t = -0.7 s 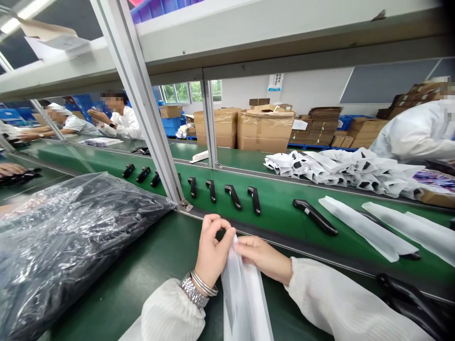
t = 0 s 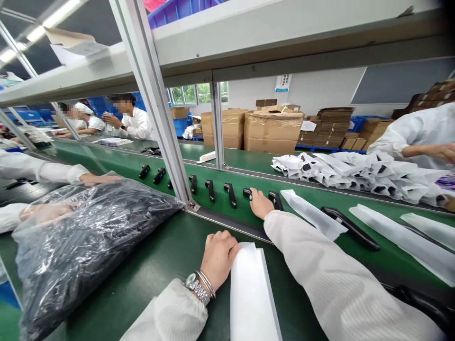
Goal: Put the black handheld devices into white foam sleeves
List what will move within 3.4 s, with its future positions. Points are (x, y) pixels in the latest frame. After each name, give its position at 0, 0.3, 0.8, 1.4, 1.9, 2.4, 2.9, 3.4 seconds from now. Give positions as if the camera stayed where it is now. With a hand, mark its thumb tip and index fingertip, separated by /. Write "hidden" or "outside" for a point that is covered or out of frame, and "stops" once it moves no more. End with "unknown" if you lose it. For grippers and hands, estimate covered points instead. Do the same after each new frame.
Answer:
black handheld device: (250, 197) (253, 207) (246, 282) hidden hidden hidden hidden hidden
white foam sleeve: (251, 294) (250, 294) (249, 290) (292, 215) stops
black handheld device: hidden hidden hidden outside (296, 231) (249, 296) hidden hidden
white foam sleeve: hidden hidden hidden (261, 301) (259, 314) (254, 306) (338, 219) (338, 219)
black handheld device: (230, 194) (230, 194) (230, 194) (230, 194) (230, 194) (230, 194) (292, 210) (261, 209)
left hand: (239, 244)/(239, 255) (240, 244)/(238, 248) (233, 227)/(234, 233) (238, 240)/(237, 248) (251, 253)/(249, 259) (250, 241)/(251, 249) (237, 254)/(233, 253) (240, 248)/(240, 250)
right hand: (249, 201)/(250, 190) (252, 206)/(261, 187) (239, 236)/(240, 248) (418, 316)/(410, 299) (308, 218)/(306, 201) (251, 251)/(244, 263) (285, 195)/(285, 193) (262, 206)/(273, 187)

